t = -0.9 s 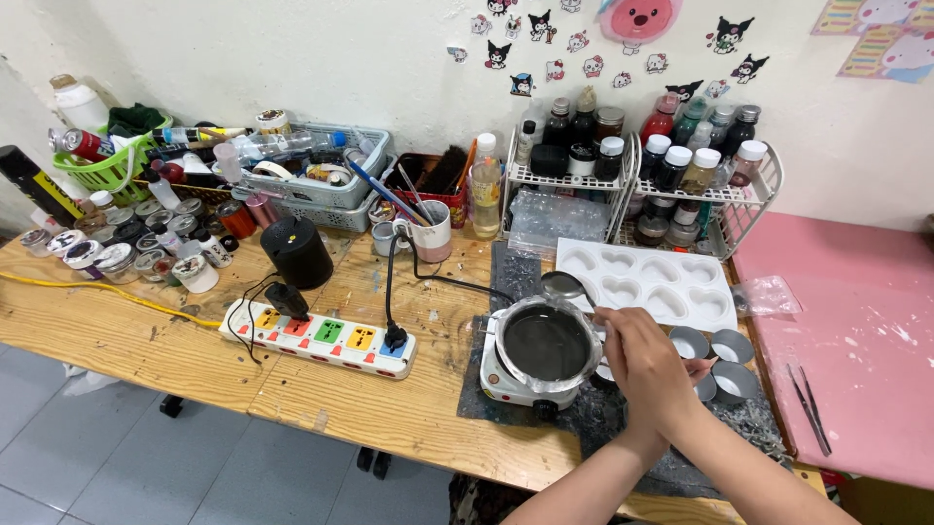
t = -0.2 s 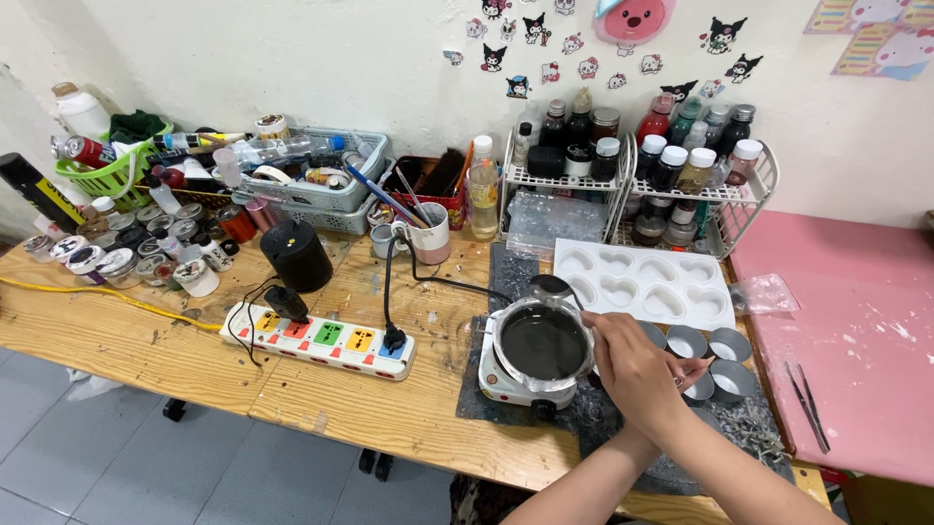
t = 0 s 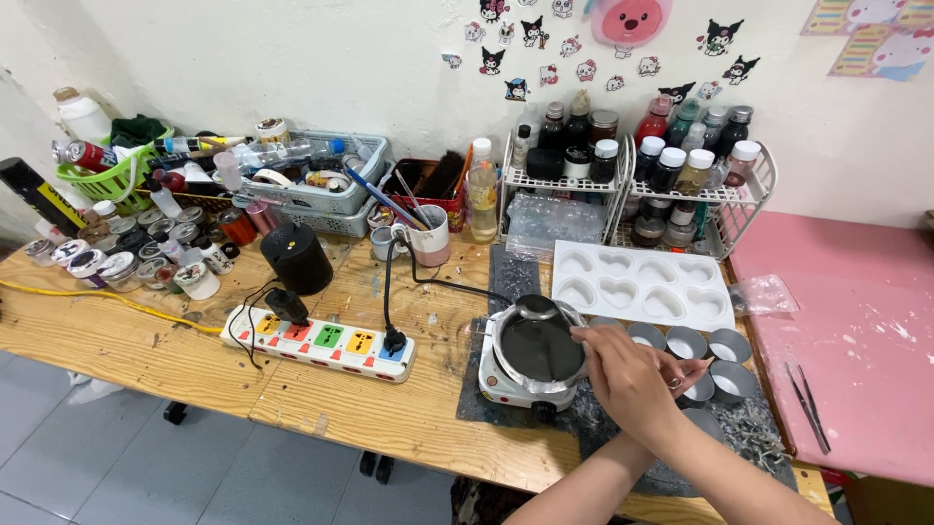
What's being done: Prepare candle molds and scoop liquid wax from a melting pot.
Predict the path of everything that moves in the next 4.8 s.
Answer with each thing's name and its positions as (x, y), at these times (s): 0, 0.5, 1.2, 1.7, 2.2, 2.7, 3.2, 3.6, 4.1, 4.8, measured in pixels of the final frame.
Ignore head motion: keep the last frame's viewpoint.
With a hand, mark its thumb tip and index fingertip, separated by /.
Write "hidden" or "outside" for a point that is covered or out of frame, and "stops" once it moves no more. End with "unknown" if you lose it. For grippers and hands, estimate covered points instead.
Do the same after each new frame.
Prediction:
metal spoon: (549, 312) (531, 311) (558, 306) (583, 289) (600, 293) (597, 319) (608, 312) (609, 315) (596, 343) (570, 329)
left hand: (657, 359)/(669, 368) (664, 359)/(670, 370) (632, 347)/(657, 369) (629, 354)/(652, 375) (623, 358)/(646, 381) (620, 356)/(643, 380) (623, 357)/(647, 378) (623, 359)/(649, 383) (620, 361)/(646, 374) (576, 405)/(590, 424)
right hand: (587, 349)/(580, 330) (548, 318)/(545, 305) (603, 324)/(576, 311) (625, 297)/(614, 289) (664, 308)/(647, 304) (665, 330)/(646, 322) (675, 342)/(661, 332) (672, 342)/(658, 332) (657, 373)/(646, 360) (588, 350)/(582, 323)

